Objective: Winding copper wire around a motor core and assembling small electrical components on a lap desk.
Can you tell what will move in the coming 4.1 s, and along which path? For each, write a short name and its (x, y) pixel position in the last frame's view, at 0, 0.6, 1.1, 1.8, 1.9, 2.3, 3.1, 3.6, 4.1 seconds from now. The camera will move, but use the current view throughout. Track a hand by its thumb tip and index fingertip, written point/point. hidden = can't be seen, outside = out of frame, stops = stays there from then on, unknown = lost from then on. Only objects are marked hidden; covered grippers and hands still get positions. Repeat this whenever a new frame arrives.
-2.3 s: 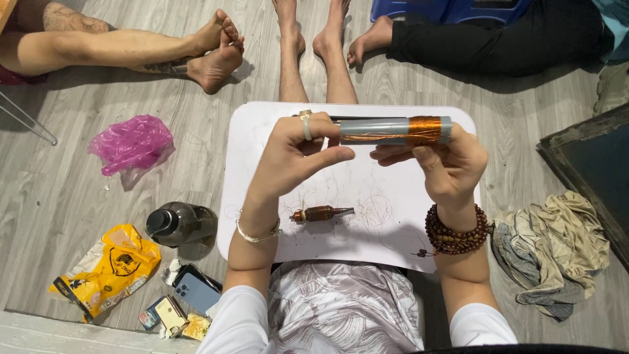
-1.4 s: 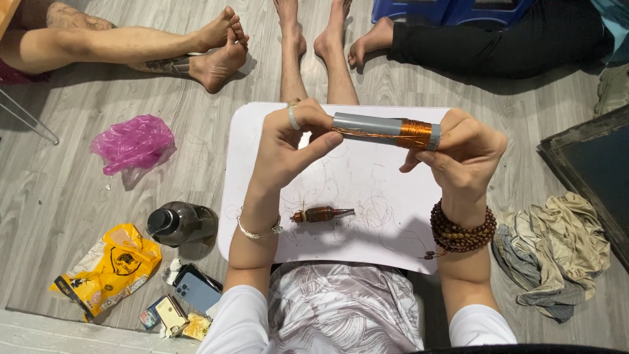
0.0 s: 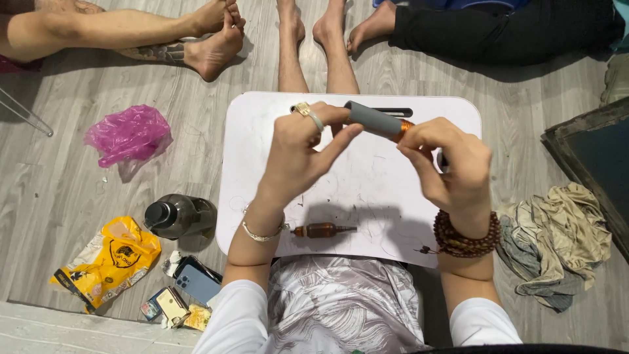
gray plastic tube with copper coil: (383, 123) (366, 122) (353, 112) (340, 99) (339, 95) (342, 97) (332, 87) (336, 88) (344, 89)
small brown motor armature: (321, 230) hidden hidden hidden hidden hidden (357, 192) (357, 215) (357, 215)
left hand: (355, 124)/(354, 117) (359, 110)/(349, 122) (349, 99)/(341, 108) (330, 85)/(325, 98) (329, 84)/(324, 98) (331, 83)/(329, 90) (315, 72)/(314, 78) (321, 77)/(320, 82) (328, 81)/(328, 89)
right hand: (402, 144)/(407, 146) (386, 126)/(390, 131) (388, 135)/(397, 124) (345, 269)/(330, 247) (344, 266)/(330, 246) (340, 260)/(329, 245) (363, 198)/(361, 185) (368, 143)/(371, 126) (366, 110)/(371, 107)

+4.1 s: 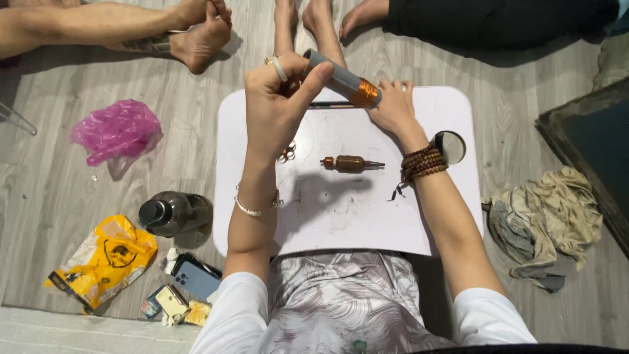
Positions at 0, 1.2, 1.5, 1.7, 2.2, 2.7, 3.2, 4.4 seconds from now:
gray plastic tube with copper coil: (344, 82) (342, 92) (342, 99) (346, 109) (351, 115) (324, 91) (354, 103) (367, 167)
white lap desk: (348, 170) (350, 206) stops
left hand: (328, 73)/(327, 81) (330, 82)/(329, 89) (323, 88)/(322, 103) (320, 97)/(322, 113) (325, 106)/(327, 114) (306, 87)/(308, 100) (349, 103)/(337, 111) (373, 171)/(363, 163)
right hand: (363, 101)/(367, 98) (358, 165)/(372, 153) (392, 155)/(389, 154) (416, 138)/(417, 119) (430, 144)/(417, 147) (458, 144)/(442, 146) (435, 149)/(421, 154) (382, 151)/(378, 160)

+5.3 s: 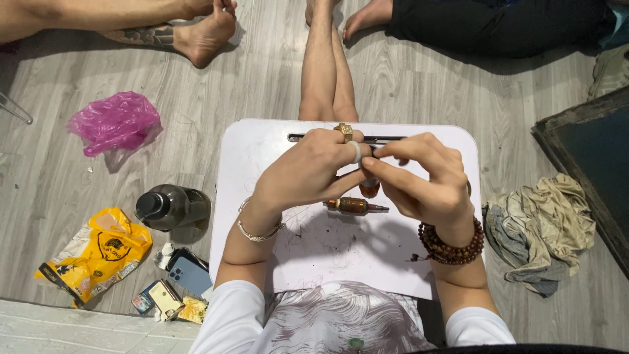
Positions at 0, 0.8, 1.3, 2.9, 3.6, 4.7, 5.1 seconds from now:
gray plastic tube with copper coil: (370, 175) (370, 153) (381, 145) (375, 131) (387, 116) (372, 127) (373, 125)
left hand: (375, 171)/(350, 170) (380, 160)/(351, 160) (383, 152)/(360, 146) (388, 144)/(383, 112) (407, 136)/(393, 102) (393, 146)/(379, 111) (398, 149)/(379, 109)
right hand: (376, 158)/(363, 164) (379, 153)/(374, 153) (383, 155)/(378, 146) (406, 137)/(383, 141) unknown

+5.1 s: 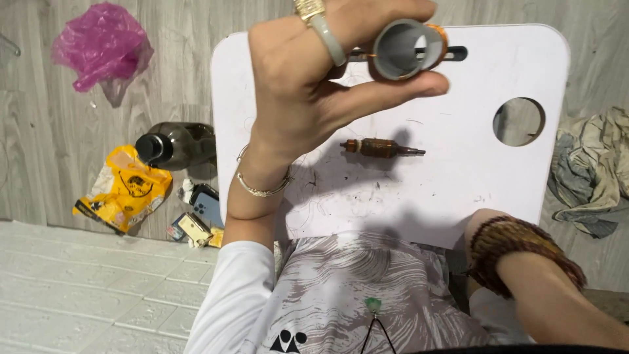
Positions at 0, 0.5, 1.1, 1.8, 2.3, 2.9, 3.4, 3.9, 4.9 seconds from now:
gray plastic tube with copper coil: (409, 49) (435, 73) (459, 39) (431, 113) (465, 42) (436, 88) (451, 43) (427, 19) (509, 140)
left hand: (446, 90)/(425, 18) (434, 110)/(431, 41) (373, 59)/(369, 50) (402, 135)/(402, 125) (430, 124)/(426, 116) (394, 127)/(409, 54) (397, 87)/(409, 43) (379, 60)/(391, 18) (426, 141)/(452, 99)

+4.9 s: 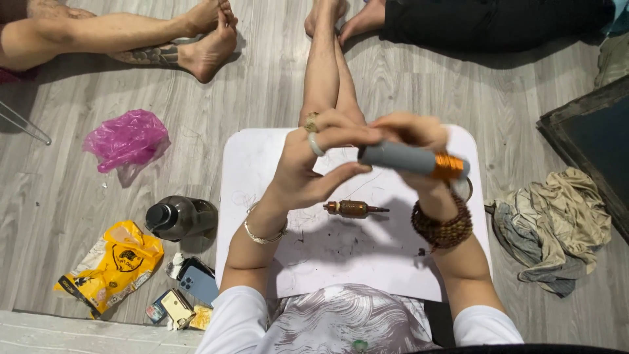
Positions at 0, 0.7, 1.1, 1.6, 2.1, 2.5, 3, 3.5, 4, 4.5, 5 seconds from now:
gray plastic tube with copper coil: (413, 159) (396, 136) (400, 159) (415, 208) (403, 137) (404, 135) (396, 155) (377, 190) (361, 204) (359, 202) (370, 173)
thin copper wire strand: hidden (394, 154) (414, 195) (401, 164) (375, 145) (385, 162) (403, 195) (398, 165) (384, 154) (381, 141) hidden
left hand: (371, 167)/(376, 138) (369, 153)/(379, 133) (375, 174)/(384, 151) (373, 208)/(384, 183) (368, 157)/(367, 129) (373, 153)/(379, 136) (372, 172)/(382, 147) (358, 197)/(367, 165) (337, 194)/(347, 170) (333, 191)/(342, 166) (348, 174)/(352, 152)
right hand: (379, 130)/(377, 131) (411, 151)/(407, 149) (412, 147)/(420, 141) (408, 147)/(409, 140) (366, 167)/(365, 171) (397, 168)/(392, 171) (414, 154)/(419, 149) (418, 152)/(421, 146) (412, 118)/(411, 124) (410, 112)/(406, 112) (395, 161)/(372, 128)

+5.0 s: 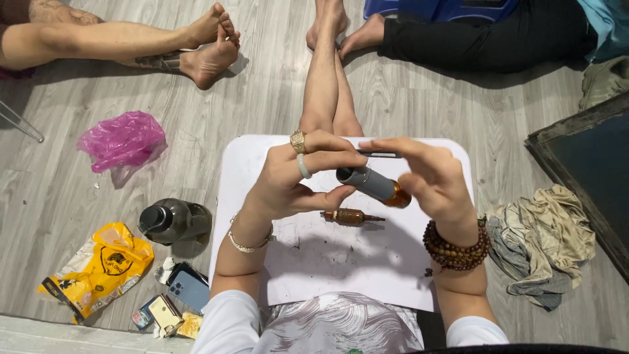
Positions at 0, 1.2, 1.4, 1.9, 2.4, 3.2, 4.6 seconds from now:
gray plastic tube with copper coil: (374, 185) (387, 167) (386, 167) (387, 171) (388, 170) (384, 131) (346, 84)
left hand: (353, 185)/(359, 164) (370, 175)/(368, 164) (370, 173)/(370, 159) (370, 179)/(364, 172) (367, 175)/(362, 169) (356, 150)/(358, 142) (321, 119)/(323, 113)
right hand: (398, 174)/(376, 141) (388, 173)/(380, 160) (377, 175)/(379, 162) (376, 178)/(381, 170) (375, 175)/(384, 168) (388, 175)/(389, 173) (377, 179)/(368, 168)

